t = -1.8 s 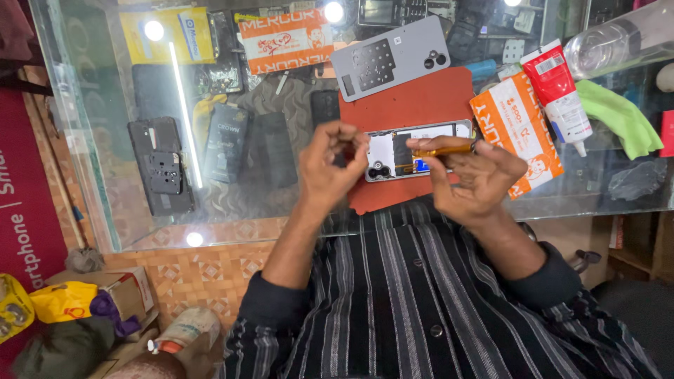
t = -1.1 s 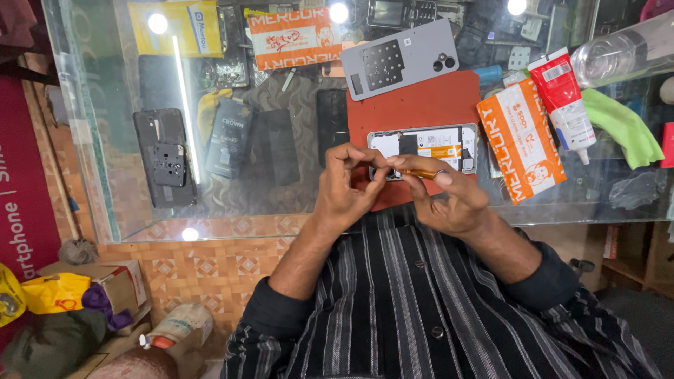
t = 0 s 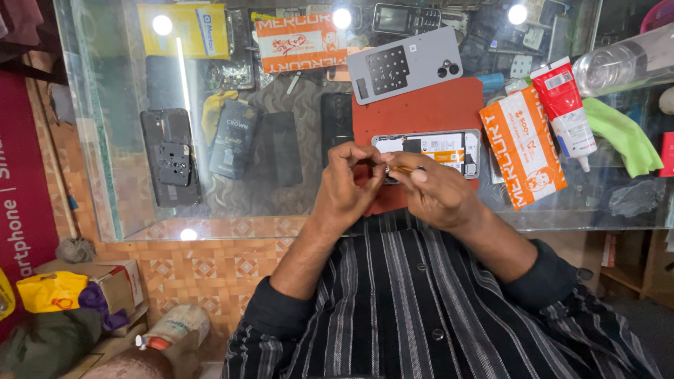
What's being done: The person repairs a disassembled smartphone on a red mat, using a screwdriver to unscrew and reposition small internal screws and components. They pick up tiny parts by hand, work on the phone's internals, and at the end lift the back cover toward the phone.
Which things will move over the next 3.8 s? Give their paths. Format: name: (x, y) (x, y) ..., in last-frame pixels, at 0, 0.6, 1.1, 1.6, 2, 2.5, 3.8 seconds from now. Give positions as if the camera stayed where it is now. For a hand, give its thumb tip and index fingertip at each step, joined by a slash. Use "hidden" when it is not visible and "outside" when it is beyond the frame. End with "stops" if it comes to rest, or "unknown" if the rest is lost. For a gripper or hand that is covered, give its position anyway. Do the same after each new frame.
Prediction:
orange precision screwdriver: (403, 169) (416, 169) (420, 167) (412, 171) (394, 138) (393, 138) (379, 144)
left hand: (381, 167)/(358, 150) (383, 167)/(356, 149) (384, 164)/(352, 148) (382, 165)/(354, 149) (373, 140)/(349, 122) (363, 145)/(348, 124) (386, 187)/(345, 131)
right hand: (396, 174)/(415, 172) (403, 171)/(433, 170) (408, 169)/(440, 171) (401, 174)/(425, 173) (391, 147)/(404, 136) (391, 146)/(403, 135) (377, 150)/(385, 140)

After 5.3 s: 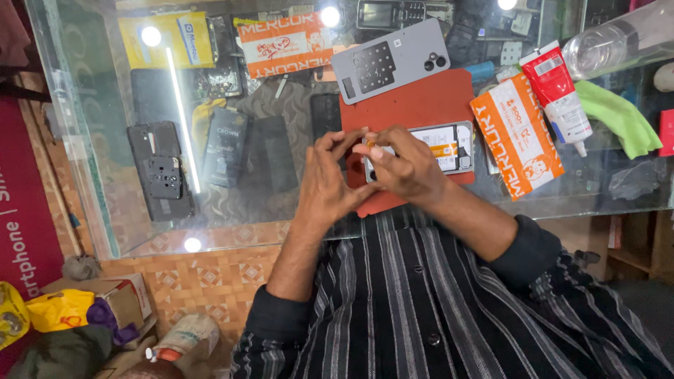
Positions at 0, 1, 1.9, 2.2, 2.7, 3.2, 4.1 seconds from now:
orange precision screwdriver: (372, 146) (565, 144) (497, 204) (482, 214) (472, 205) (463, 169) (457, 168)
left hand: (379, 187)/(341, 136) (394, 53)/(389, 49) (421, 186)/(405, 174) (428, 194)/(412, 178) (434, 183)/(418, 167) (435, 167)/(430, 150) (431, 170)/(429, 145)
right hand: (364, 150)/(369, 146) (531, 139)/(608, 152) (476, 202)/(530, 205) (464, 217)/(475, 202) (460, 201)/(485, 205) (458, 173)/(485, 174) (452, 177)/(482, 176)

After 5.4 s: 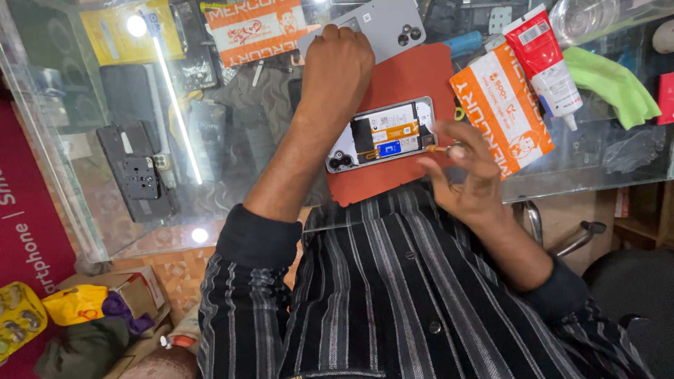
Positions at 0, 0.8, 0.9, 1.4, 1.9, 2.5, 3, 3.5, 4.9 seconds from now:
orange precision screwdriver: (438, 149) (491, 163) (483, 172) (473, 177) (470, 176) (453, 149) (453, 151) (453, 152) (447, 146)
left hand: (350, 57)/(347, 52) (409, 161)/(390, 151) (417, 164)/(398, 151) (423, 166)/(403, 152) (423, 165)/(403, 151) (408, 152)/(420, 132) (406, 154)/(420, 137) (431, 157)/(420, 109) (367, 65)/(360, 58)
right hand: (427, 163)/(459, 158) (470, 157)/(537, 168) (462, 168)/(528, 178) (450, 171)/(508, 186) (451, 170)/(504, 185) (450, 153)/(476, 155) (450, 153)/(475, 155) (433, 150)/(478, 155) (431, 159)/(467, 151)

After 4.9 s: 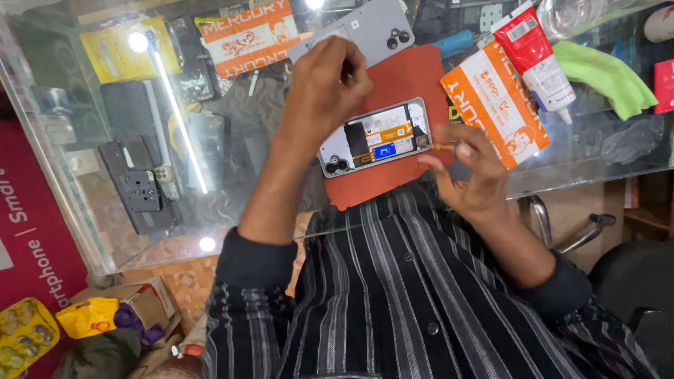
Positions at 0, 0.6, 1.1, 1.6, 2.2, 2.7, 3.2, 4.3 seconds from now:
orange precision screwdriver: (443, 145) (480, 160) (469, 169) (433, 103) (431, 102) (434, 104) (434, 105) (453, 92)
left hand: (360, 70)/(353, 63) (414, 162)/(403, 150) (417, 167)/(399, 152) (390, 120)/(398, 98) (401, 125)/(397, 101) (423, 155)/(417, 116) (422, 156)/(414, 118) (424, 155)/(419, 115)
right hand: (429, 159)/(462, 150) (456, 161)/(523, 162) (442, 167)/(502, 173) (427, 111)/(451, 99) (416, 105)/(449, 91) (422, 103)/(448, 84) (413, 106)/(448, 89) (439, 100)/(475, 82)

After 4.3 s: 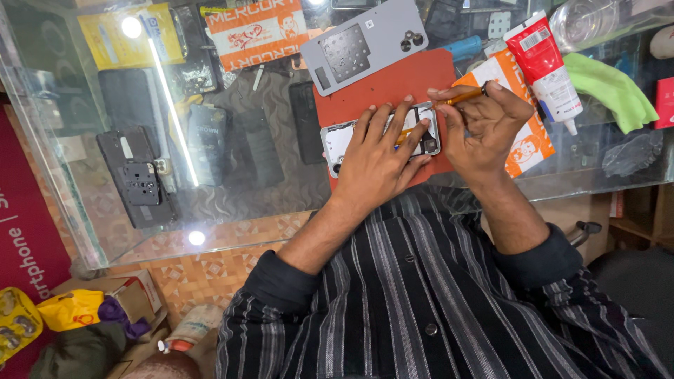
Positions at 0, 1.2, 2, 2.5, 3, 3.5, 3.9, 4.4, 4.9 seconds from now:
orange precision screwdriver: (461, 97) (434, 107) (432, 108) (432, 111) (434, 114) (435, 106) (426, 107) (432, 106) (480, 121)
left hand: (427, 159)/(425, 118) (428, 157)/(424, 117) (423, 160)/(414, 130) (423, 161)/(413, 130) (422, 160)/(417, 127) (349, 94)/(356, 72) (339, 55)/(333, 55) (339, 52)/(329, 45) (333, 124)/(319, 116)
right hand: (446, 105)/(485, 89) (435, 118)/(451, 107) (420, 126)/(453, 112) (412, 122)/(450, 107) (418, 115)/(449, 111) (428, 120)/(454, 112) (417, 115)/(439, 111) (431, 114)/(452, 103) (459, 127)/(513, 120)

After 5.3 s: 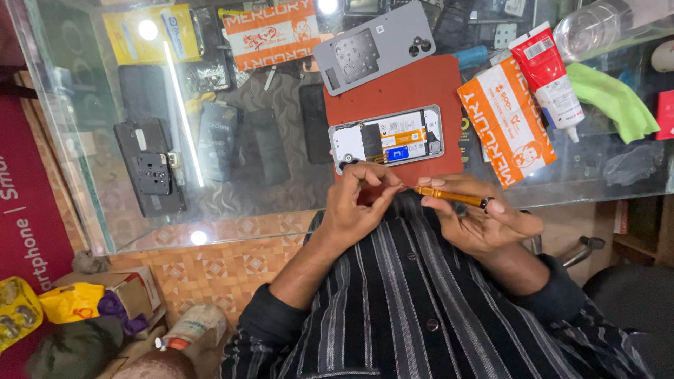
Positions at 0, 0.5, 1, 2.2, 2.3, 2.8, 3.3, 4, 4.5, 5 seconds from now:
orange precision screwdriver: (451, 196) (445, 198) (452, 178) (449, 127) (450, 128) (449, 133) (439, 127) (446, 128) (477, 167) (465, 170)
left hand: (395, 186)/(375, 179) (399, 186)/(377, 177) (415, 165)/(398, 156) (428, 166)/(413, 118) (427, 167)/(409, 111) (358, 91)/(357, 69) (351, 50)/(345, 49) (386, 113)/(384, 109) (418, 165)/(397, 149) (419, 162)/(397, 147)
right hand: (432, 196)/(483, 200) (427, 199)/(439, 186) (440, 176)/(468, 174) (437, 134)/(469, 121) (433, 127)/(474, 112) (428, 130)/(466, 121) (434, 136)/(455, 122) (430, 133)/(467, 124) (448, 168)/(513, 169) (444, 166)/(500, 174)

